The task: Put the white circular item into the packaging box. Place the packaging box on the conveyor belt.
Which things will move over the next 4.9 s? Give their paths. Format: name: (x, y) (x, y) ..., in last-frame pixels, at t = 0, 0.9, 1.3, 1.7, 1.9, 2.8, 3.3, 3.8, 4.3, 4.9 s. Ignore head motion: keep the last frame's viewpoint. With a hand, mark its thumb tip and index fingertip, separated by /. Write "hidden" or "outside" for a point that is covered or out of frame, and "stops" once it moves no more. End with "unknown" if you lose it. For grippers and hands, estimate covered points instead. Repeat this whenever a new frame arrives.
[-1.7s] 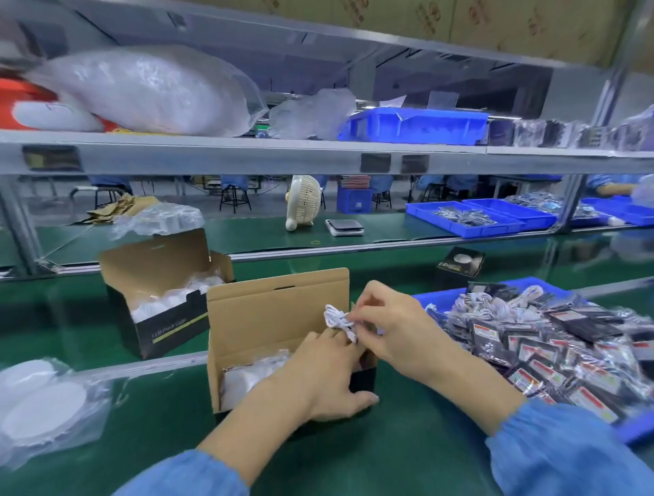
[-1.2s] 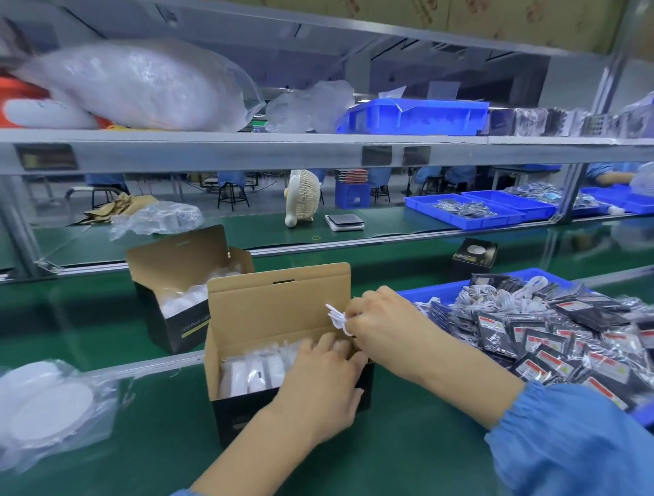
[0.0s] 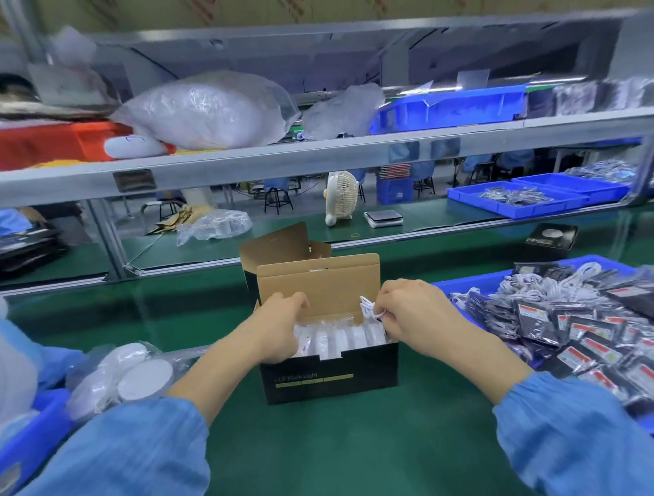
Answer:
black LED puck light box: (325, 343) (328, 341) (326, 339) (333, 328) (333, 324) (340, 342) (342, 359) (339, 358) (337, 356) (335, 324)
black LED puck light box: (278, 251) (278, 251) (278, 251) (278, 251) (278, 251) (278, 251) (278, 251) (278, 251) (278, 251) (425, 253)
coiled white cable: (371, 312) (370, 311) (348, 299) (280, 305) (275, 344) hidden hidden hidden hidden hidden
left hand: (280, 334)/(305, 307) (288, 329)/(306, 322) (274, 345)/(294, 345) (306, 374)/(323, 350) (332, 395)/(351, 394) (298, 335)/(290, 300) (301, 339)/(305, 333) (312, 362)/(319, 351) (311, 362)/(318, 350) (330, 338)/(319, 331)
right hand: (384, 308)/(371, 309) (384, 306)/(371, 307) (367, 303)/(355, 303) (284, 295)/(280, 298) (269, 332)/(274, 334) (375, 333)/(374, 304) (383, 337)/(381, 320) (369, 363)/(375, 350) (342, 365)/(342, 355) (416, 243)/(429, 232)

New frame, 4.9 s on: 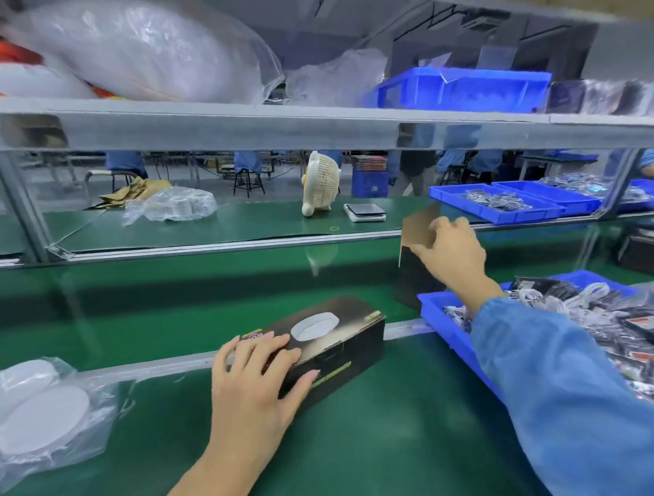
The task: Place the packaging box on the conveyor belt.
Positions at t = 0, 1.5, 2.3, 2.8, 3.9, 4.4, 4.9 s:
black LED puck light box: (317, 350) (470, 286) stops
black LED puck light box: (424, 261) (359, 469) (348, 444) (349, 423) (362, 388) (366, 404) (333, 395)
coiled white cable: hidden hidden hidden hidden hidden (332, 308) (261, 388)
left hand: (309, 365)/(295, 355) (372, 448)/(330, 378) (346, 476)/(308, 445) (348, 477)/(312, 428) outside/(313, 439) outside/(307, 433) (247, 320)/(246, 304)
right hand: (413, 248)/(428, 235) (357, 323)/(344, 309) (538, 340)/(526, 334) (400, 321)/(365, 313) (480, 319)/(485, 313) (311, 308)/(335, 298) (267, 425)/(278, 398)

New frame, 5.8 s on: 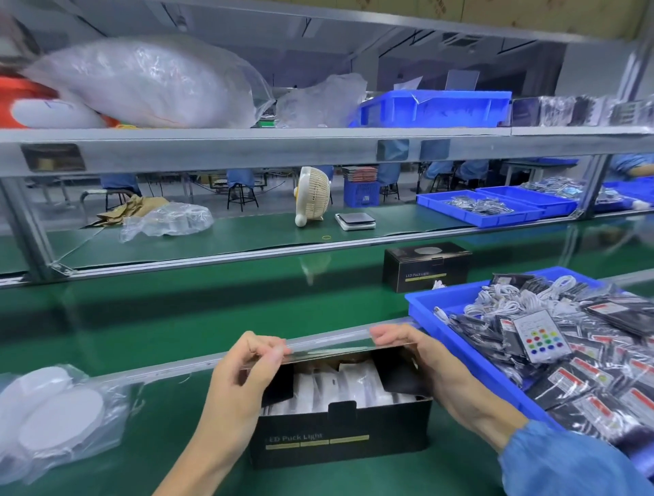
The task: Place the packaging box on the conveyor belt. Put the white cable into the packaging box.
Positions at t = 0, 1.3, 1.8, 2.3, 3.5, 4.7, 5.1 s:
black LED puck light box: (426, 266) (426, 266) (466, 252) (477, 252) (553, 264) stops
black LED puck light box: (342, 404) (327, 389) (394, 263) (398, 257) (389, 295) stops
left hand: (277, 355)/(282, 365) (308, 393)/(306, 386) (342, 322)/(334, 324) (345, 323)/(329, 310) (293, 379)/(309, 364) (300, 409)/(318, 390) (308, 408)/(326, 402)
right hand: (399, 345)/(376, 347) (339, 388)/(350, 378) (470, 268)/(475, 271) (465, 259)/(470, 254) (520, 324)/(532, 305) (462, 306)/(478, 302) (469, 299)/(481, 305)

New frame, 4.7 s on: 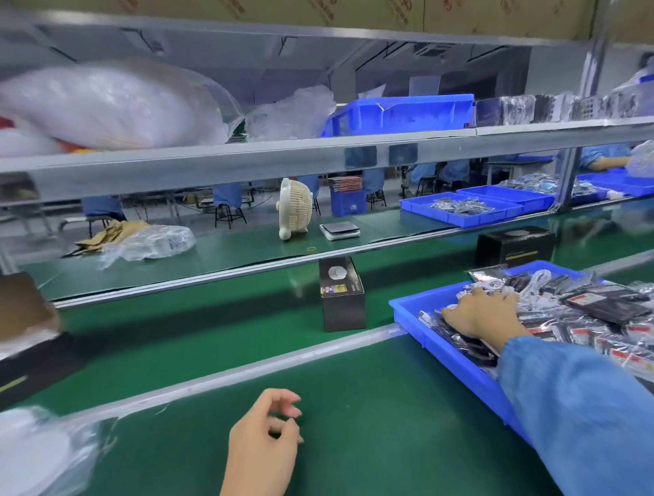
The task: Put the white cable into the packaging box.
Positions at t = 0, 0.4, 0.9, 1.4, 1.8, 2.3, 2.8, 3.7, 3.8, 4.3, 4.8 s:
black LED puck light box: (31, 343) (31, 343) (31, 343) (31, 343) (31, 343) (31, 343) (31, 343) (31, 343) (31, 343) (198, 306) (237, 306)
coiled white cable: hidden (451, 297) (465, 255) (338, 352) (327, 364) (320, 373) (312, 387) (292, 401) (299, 388) (288, 398) outside
left hand: (282, 431)/(301, 409) (291, 429)/(309, 421) (295, 428)/(312, 422) (298, 430)/(315, 429) (299, 412)/(311, 408) (287, 440)/(316, 428) (294, 393)/(291, 379) (269, 392)/(265, 384) (220, 393)/(228, 385) (214, 362)/(201, 316) (209, 348)/(215, 343)
right hand: (446, 309)/(463, 303) (453, 301)/(465, 306) (449, 263)/(472, 263) (346, 311)/(346, 359) (329, 330)/(339, 376) (318, 372)/(329, 386) (309, 382)/(297, 396) (301, 378)/(296, 370) (310, 367)/(304, 360) (301, 395)/(284, 386) (375, 400)/(348, 390)

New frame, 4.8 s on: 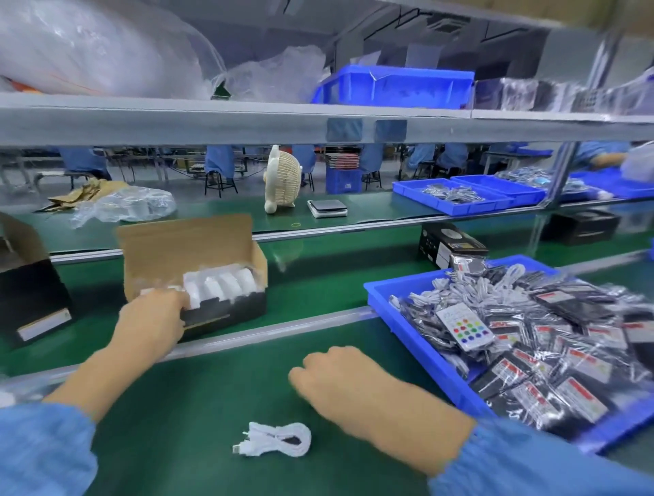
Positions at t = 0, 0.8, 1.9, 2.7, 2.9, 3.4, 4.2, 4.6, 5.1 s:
black LED puck light box: (196, 278) outside outside hidden outside outside outside outside outside
bagged remote with colored buttons: (465, 327) (341, 293) hidden (205, 398) stops
small bagged remote control: hidden hidden hidden (468, 342) (451, 297) (262, 359) (272, 366) (273, 366) hidden
left hand: (172, 319)/(179, 314) (224, 410)/(193, 382) (253, 466)/(214, 459) (244, 478)/(222, 463) (251, 478)/(223, 469) (271, 450)/(239, 376) (268, 453)/(229, 399) (268, 449)/(229, 397) outside/(201, 441)
right hand: (333, 381)/(307, 370) (349, 295)/(357, 269) (241, 380)/(234, 384) (465, 365)/(436, 324) (462, 291)/(458, 282) (289, 328)/(281, 331) (297, 322)/(294, 334) (300, 344)/(299, 358) (247, 401)/(238, 404)

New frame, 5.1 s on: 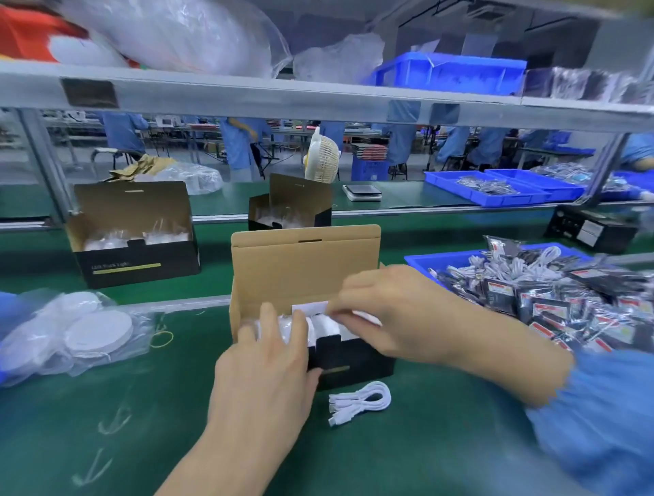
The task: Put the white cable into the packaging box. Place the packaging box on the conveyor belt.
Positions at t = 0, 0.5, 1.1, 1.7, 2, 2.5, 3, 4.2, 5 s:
black LED puck light box: (312, 312) (320, 309) (312, 303) (317, 337) (319, 343) (317, 345) (308, 341) (227, 237) (227, 237)
black LED puck light box: (136, 237) (136, 237) (136, 237) (136, 237) (136, 237) (136, 237) (136, 237) (291, 223) (329, 297)
coiled white cable: (360, 402) (359, 290) (246, 325) hidden hidden hidden hidden hidden hidden
left hand: (305, 418)/(286, 352) (271, 410)/(290, 342) (240, 285)/(253, 276) (282, 335)/(280, 305) (280, 335)/(288, 314) (283, 356)/(291, 330) (284, 352)/(291, 331) (250, 344)/(264, 332) (240, 249)/(256, 258)
right hand: (336, 314)/(325, 319) (367, 310)/(359, 286) (240, 368)/(243, 343) (360, 312)/(358, 300) (372, 320)/(358, 312) (363, 355)/(360, 324) (321, 352)/(325, 333) (266, 220)/(263, 199) (384, 262)/(377, 257)

